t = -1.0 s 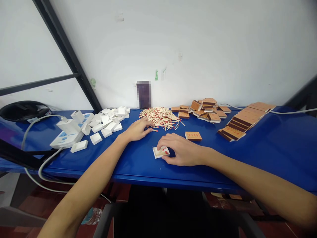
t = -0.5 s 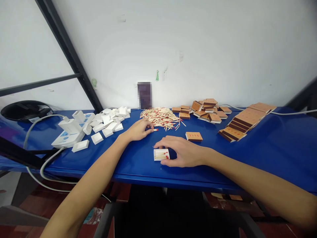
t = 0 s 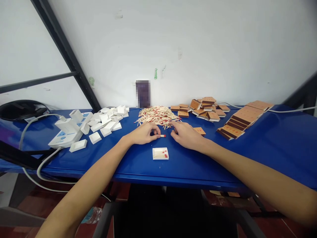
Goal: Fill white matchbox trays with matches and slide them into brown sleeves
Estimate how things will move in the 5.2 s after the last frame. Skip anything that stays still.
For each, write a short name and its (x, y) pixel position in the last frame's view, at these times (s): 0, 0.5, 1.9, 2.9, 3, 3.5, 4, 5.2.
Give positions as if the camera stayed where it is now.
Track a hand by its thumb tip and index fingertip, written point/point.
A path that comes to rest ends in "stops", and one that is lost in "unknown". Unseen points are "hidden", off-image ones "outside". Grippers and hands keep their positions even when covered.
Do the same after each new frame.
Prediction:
left hand: (159, 137)/(160, 137) (162, 132)/(160, 135) (163, 128)/(163, 130) (160, 135)/(161, 136) (160, 135)/(159, 135) (165, 139)/(164, 132) (165, 138)/(164, 134) (165, 138)/(166, 130)
right hand: (173, 131)/(167, 126) (173, 127)/(170, 124) (169, 128)/(165, 125) (172, 132)/(169, 132) (172, 134)/(168, 133) (168, 134)/(166, 135) (168, 137)/(166, 135) (170, 136)/(165, 136)

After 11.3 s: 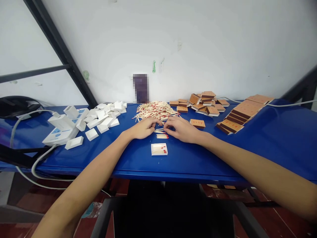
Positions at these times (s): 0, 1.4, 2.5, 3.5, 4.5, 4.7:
white matchbox tray: (159, 149) (159, 149) (159, 149) (159, 149) (163, 140) (163, 141)
left hand: (152, 129)/(162, 127) (160, 134)/(160, 135) (160, 132)/(157, 131) (163, 143)/(161, 139) (160, 140)/(160, 140) (160, 140)/(160, 141)
right hand: (164, 129)/(165, 132) (165, 133)/(163, 134) (167, 132)/(165, 133) (169, 136)/(168, 138) (169, 140)/(164, 141) (169, 140)/(164, 142)

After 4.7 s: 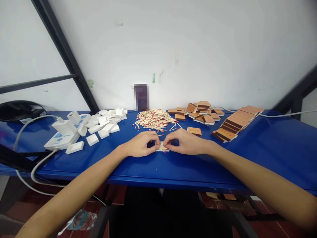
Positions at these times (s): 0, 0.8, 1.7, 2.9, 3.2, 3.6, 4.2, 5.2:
left hand: (159, 147)/(159, 147) (161, 146)/(162, 145) (155, 132)/(157, 130) (157, 137)/(159, 137) (156, 137)/(158, 137) (155, 135)/(158, 136) (156, 138)/(159, 135) (158, 139)/(158, 139)
right hand: (167, 147)/(163, 149) (171, 134)/(164, 137) (167, 134)/(161, 134) (167, 136)/(166, 137) (167, 136)/(167, 138) (165, 136)/(165, 139) (164, 137)/(165, 139) (168, 135)/(163, 137)

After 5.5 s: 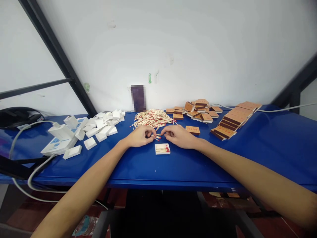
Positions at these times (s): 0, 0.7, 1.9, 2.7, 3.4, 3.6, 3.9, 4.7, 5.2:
left hand: (155, 138)/(157, 138) (156, 140)/(156, 139) (155, 140)/(158, 137) (156, 140)/(155, 139) (149, 131)/(155, 128) (150, 130)/(155, 128) (154, 130)/(158, 131) (155, 126)/(156, 127) (154, 126)/(155, 126)
right hand: (166, 135)/(161, 137) (166, 136)/(162, 138) (168, 130)/(164, 130) (174, 129)/(172, 130) (170, 128)/(167, 128) (168, 131)/(164, 129) (165, 131)/(166, 133) (171, 129)/(167, 130) (167, 134)/(164, 136)

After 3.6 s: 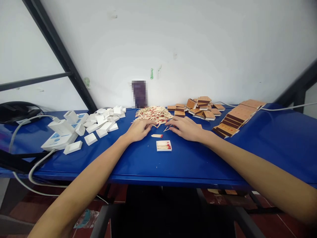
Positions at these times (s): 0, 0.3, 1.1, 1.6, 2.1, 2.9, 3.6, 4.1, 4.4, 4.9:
left hand: (151, 126)/(157, 125) (155, 127)/(159, 128) (157, 123)/(158, 123) (156, 123)/(156, 123) (157, 123)/(157, 124) (155, 124)/(156, 125) (159, 127)/(159, 127) (157, 125)/(158, 126) (158, 128)/(160, 128) (156, 125)/(157, 127)
right hand: (170, 128)/(166, 126) (166, 128)/(167, 130) (172, 126)/(168, 127) (168, 131)/(165, 133) (167, 131)/(163, 133) (168, 132)/(164, 134) (166, 133)/(162, 134) (168, 134)/(164, 136) (167, 133)/(162, 134) (167, 134)/(161, 130)

